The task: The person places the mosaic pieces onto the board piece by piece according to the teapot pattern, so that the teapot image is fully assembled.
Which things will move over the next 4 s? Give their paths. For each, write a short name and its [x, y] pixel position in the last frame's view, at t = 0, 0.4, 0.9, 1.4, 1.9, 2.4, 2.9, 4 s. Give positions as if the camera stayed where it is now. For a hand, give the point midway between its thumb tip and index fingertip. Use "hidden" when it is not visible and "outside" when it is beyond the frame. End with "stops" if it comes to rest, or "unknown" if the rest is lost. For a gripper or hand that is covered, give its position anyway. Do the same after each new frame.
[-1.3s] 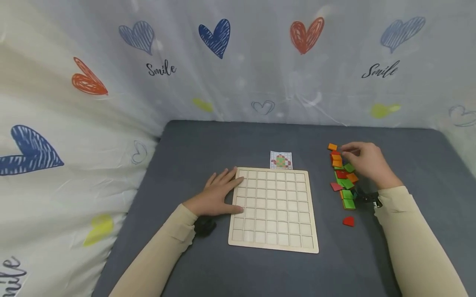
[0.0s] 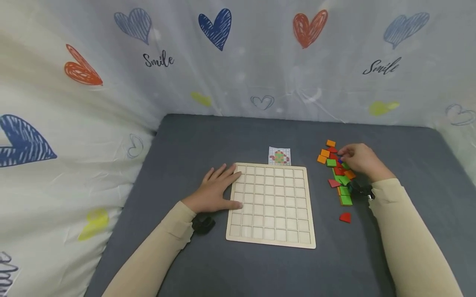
blue semicircle tile: [341, 159] [342, 159] [342, 159] [329, 149] [297, 152] [277, 160] [271, 168] [271, 172]
right hand: [340, 157] [341, 161] [340, 160] [329, 149] [296, 152] [277, 161] [270, 170] [271, 174]

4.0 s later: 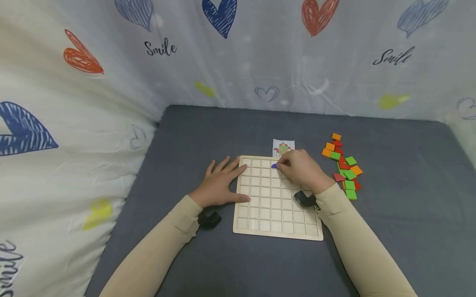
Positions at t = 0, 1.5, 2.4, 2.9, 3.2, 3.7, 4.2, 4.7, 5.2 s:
orange square tile: [326, 153] [326, 152] [324, 154] [320, 154] [317, 153] [312, 152] [301, 154] [287, 162] [277, 171]
right hand: [275, 167] [327, 151] [323, 155] [321, 154] [318, 153] [312, 152] [301, 155] [289, 162] [278, 170]

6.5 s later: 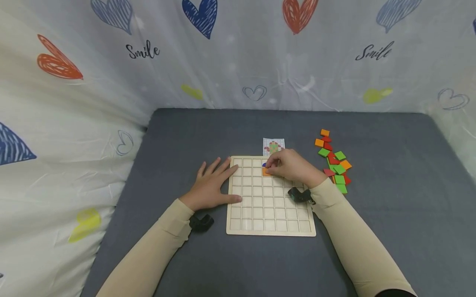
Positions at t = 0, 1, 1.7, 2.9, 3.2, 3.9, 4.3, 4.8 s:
red quarter-circle tile: [328, 147] [328, 147] [328, 147] [327, 145] [323, 141] [296, 151] [286, 156] [280, 167]
right hand: [264, 171] [286, 152] [323, 142] [327, 148] [322, 145] [296, 152] [286, 157] [279, 167]

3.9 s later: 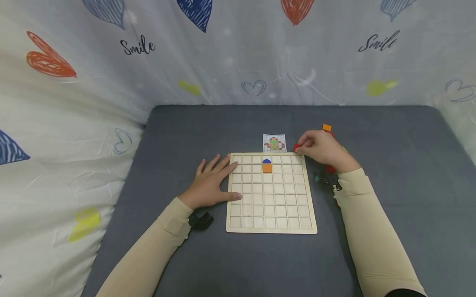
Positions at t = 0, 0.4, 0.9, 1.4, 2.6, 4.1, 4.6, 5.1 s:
red quarter-circle tile: [297, 148] [287, 152] [280, 164] [277, 168] stops
right hand: [296, 149] [286, 154] [280, 164] [276, 169] [279, 166] [326, 149] [327, 150] [325, 154]

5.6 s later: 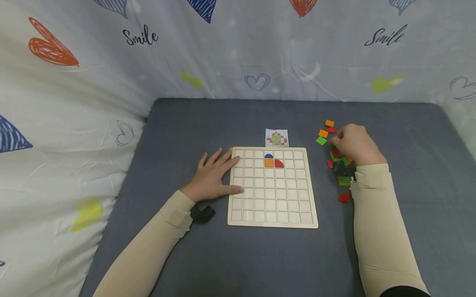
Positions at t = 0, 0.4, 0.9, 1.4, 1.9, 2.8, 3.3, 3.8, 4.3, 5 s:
red quarter-circle tile: [327, 136] [325, 131] [306, 129] [263, 150] [257, 161] stops
right hand: [338, 143] [324, 132] [305, 128] [261, 150] [255, 160] [254, 164] [259, 156] [282, 143] [306, 135] [316, 138]

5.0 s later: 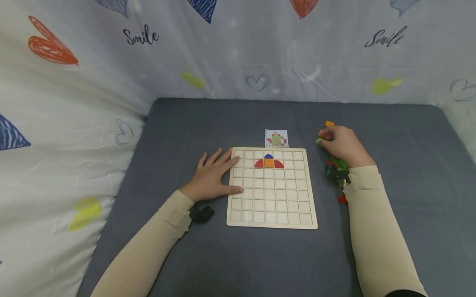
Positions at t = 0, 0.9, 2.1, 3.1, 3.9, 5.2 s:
green square tile: [319, 141] [319, 143] [281, 172] stops
right hand: [317, 139] [316, 143] [280, 172] [278, 174] [317, 151] [339, 151]

